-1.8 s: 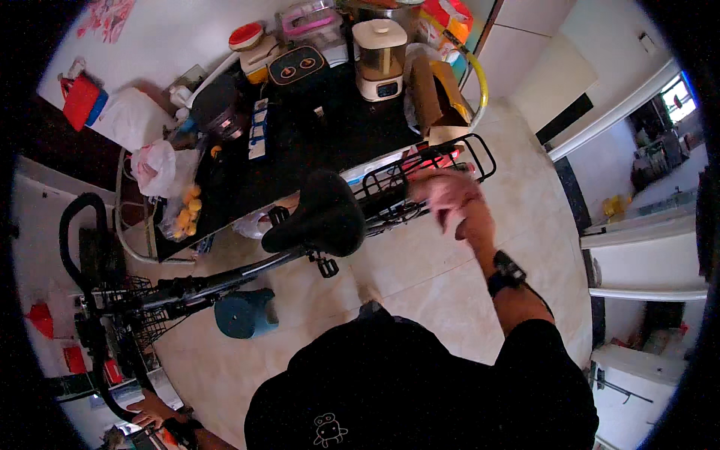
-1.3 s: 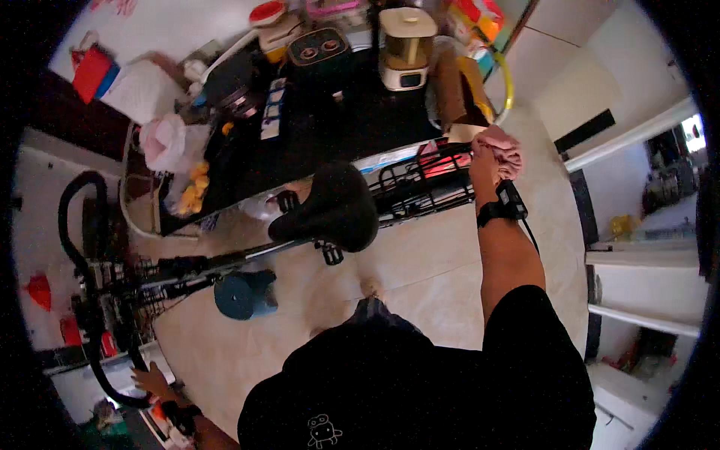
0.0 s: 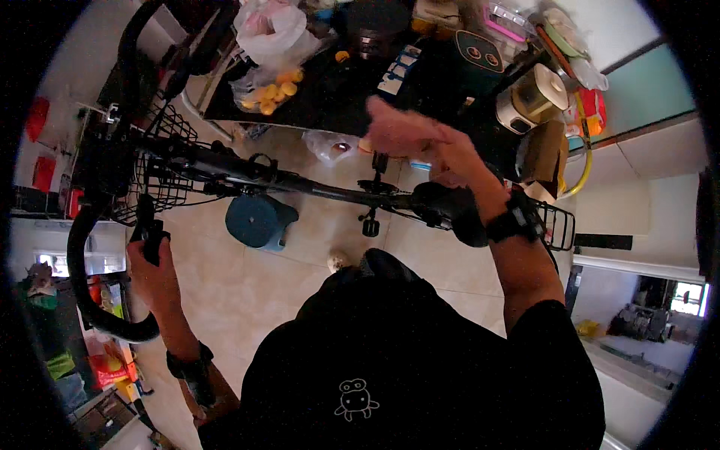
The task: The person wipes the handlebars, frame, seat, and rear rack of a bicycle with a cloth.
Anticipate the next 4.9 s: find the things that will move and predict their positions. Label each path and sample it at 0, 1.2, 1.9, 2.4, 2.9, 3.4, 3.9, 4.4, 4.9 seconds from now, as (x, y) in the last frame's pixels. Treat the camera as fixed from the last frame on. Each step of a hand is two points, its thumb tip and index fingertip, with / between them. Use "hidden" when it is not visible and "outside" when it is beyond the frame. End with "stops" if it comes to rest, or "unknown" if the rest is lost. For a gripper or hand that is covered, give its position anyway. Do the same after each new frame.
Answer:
pink cloth: (407, 135) (365, 183) (255, 153) (336, 189) (226, 156) (231, 166) (431, 171) (477, 177) (579, 222)
left hand: (163, 235)/(145, 238) (153, 281)/(135, 288) (155, 274)/(139, 281) (155, 273)/(135, 285) (164, 251)/(144, 256) (173, 244)/(145, 240) (159, 234)/(138, 226) (251, 204)/(229, 185) (436, 222)/(419, 176)
right hand: (434, 136)/(427, 131) (342, 184)/(341, 188) (271, 158)/(263, 154) (325, 186)/(330, 179) (222, 159)/(219, 161) (226, 201)/(222, 200) (454, 179)/(445, 163) (479, 202)/(475, 191) (572, 217)/(572, 207)

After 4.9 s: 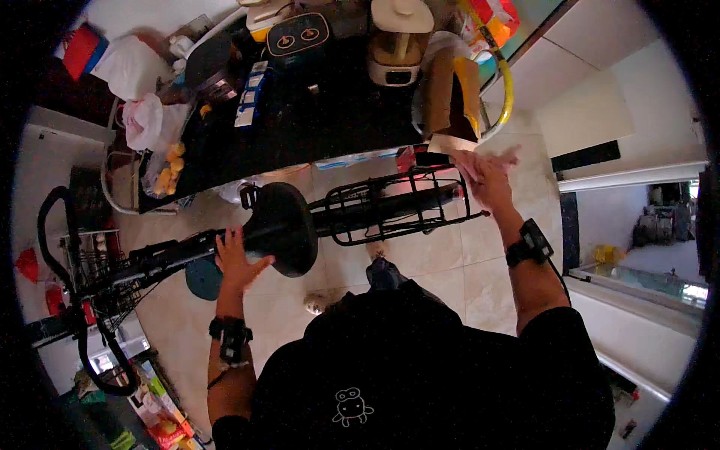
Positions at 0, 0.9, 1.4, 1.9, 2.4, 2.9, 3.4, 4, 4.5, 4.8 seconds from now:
pink cloth: (484, 171) (401, 162) (422, 158) (395, 163) (378, 172) (378, 182) (391, 155) (367, 184) (353, 194) (342, 204)
left hand: (268, 258)/(235, 225) (282, 263)/(241, 224) (284, 263)/(239, 229) unknown
right hand: (469, 169)/(465, 154) (401, 165)/(406, 159) (431, 153)/(430, 163) (399, 159)/(395, 155) (370, 171)/(376, 176) (373, 182)/(370, 179) (381, 159)/(382, 166) (356, 186)/(348, 181) (343, 189)/(342, 183) (336, 205)/(327, 202)

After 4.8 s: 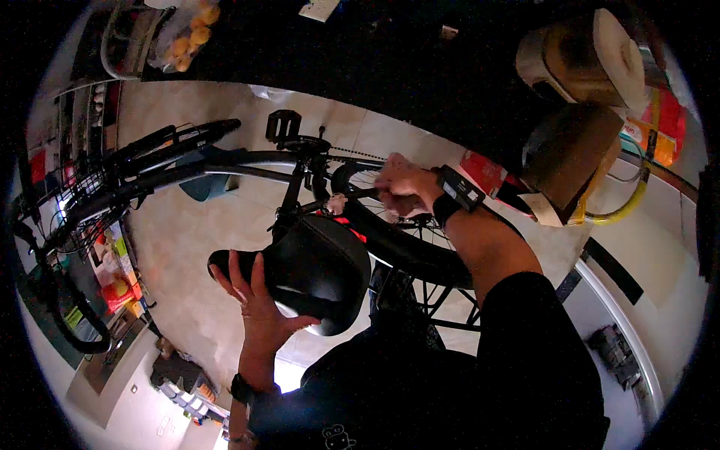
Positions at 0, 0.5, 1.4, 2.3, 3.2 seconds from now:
pink cloth: (397, 184) (401, 199) (464, 318) (466, 258) (463, 286)
right hand: (389, 183)/(381, 170) (406, 192)/(394, 192) (491, 321)/(489, 313) (477, 253)/(490, 249) (473, 293)/(477, 287)

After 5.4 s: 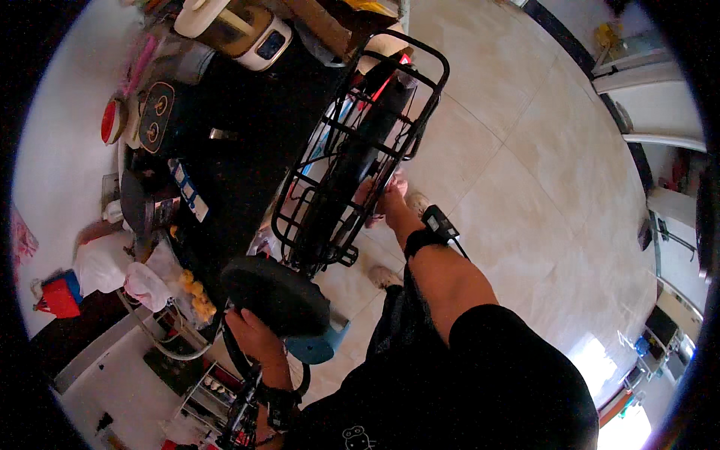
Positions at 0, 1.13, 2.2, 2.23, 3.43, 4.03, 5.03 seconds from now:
pink cloth: (380, 196) (503, 224) (410, 67) (413, 67) (469, 19) (339, 111) (381, 84)
left hand: (247, 297)/(239, 295) (267, 269)/(232, 263) unknown
right hand: (404, 174)/(389, 166) (522, 204)/(518, 189) (404, 62)/(403, 52) (412, 63)/(412, 54) (462, 10)/(449, 1) (366, 105)/(362, 109) (404, 74)/(396, 72)

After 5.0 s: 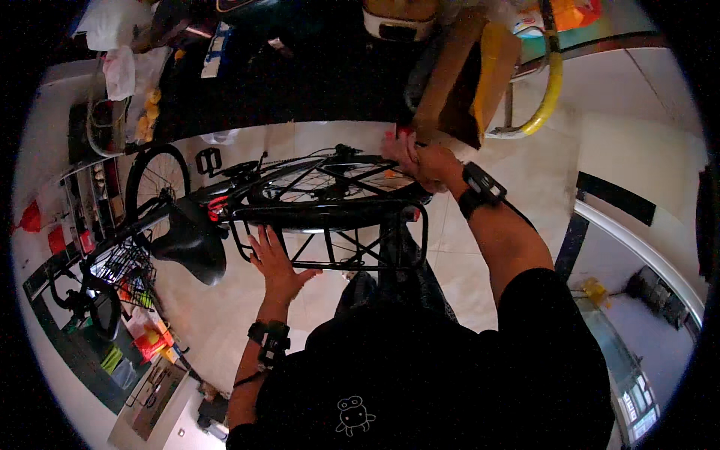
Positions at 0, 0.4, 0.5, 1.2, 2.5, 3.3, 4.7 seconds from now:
pink cloth: (405, 155) (435, 204) (426, 249) (318, 319) (397, 207) (372, 211) (333, 210)
left hand: (318, 270)/(269, 225) (323, 254)/(274, 212) (321, 248)/(276, 208) (329, 329)/(305, 291) (372, 282)/(368, 270) (368, 284)/(361, 269) (322, 230)/(321, 223)
right hand: (425, 170)/(424, 160) (418, 216)/(426, 189) (418, 228)/(420, 211) (316, 335)/(311, 320) (419, 214)/(408, 190) (381, 218)/(367, 191) (404, 245)/(384, 226)

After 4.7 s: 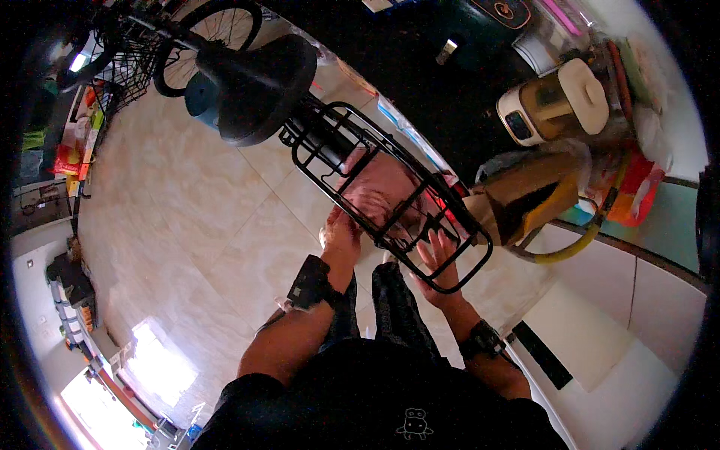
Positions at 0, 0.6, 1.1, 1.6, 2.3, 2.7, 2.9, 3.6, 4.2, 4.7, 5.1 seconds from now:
pink cloth: (380, 191) (385, 203) (345, 258) (450, 303) (455, 266) (416, 282) (363, 289) (275, 161) (345, 153) (333, 141) (352, 155)
left hand: (354, 199)/(359, 193) (363, 217)/(366, 212) (341, 258)/(338, 257) (401, 287)/(402, 286) (376, 252)/(363, 207) (357, 255)/(345, 217) (354, 304)/(355, 263) (297, 177)/(296, 177) (353, 181)/(365, 161) (326, 121)/(331, 127) (354, 183)/(362, 176)
right hand: (414, 268)/(419, 240) (440, 274)/(445, 249) (417, 294)/(423, 270) (456, 304)/(443, 280) (455, 259)/(463, 249) (422, 277)/(425, 260) (375, 285)/(374, 259) (442, 245)/(440, 226) (421, 266)/(427, 236) (424, 268)/(433, 239) (426, 262)/(433, 234)

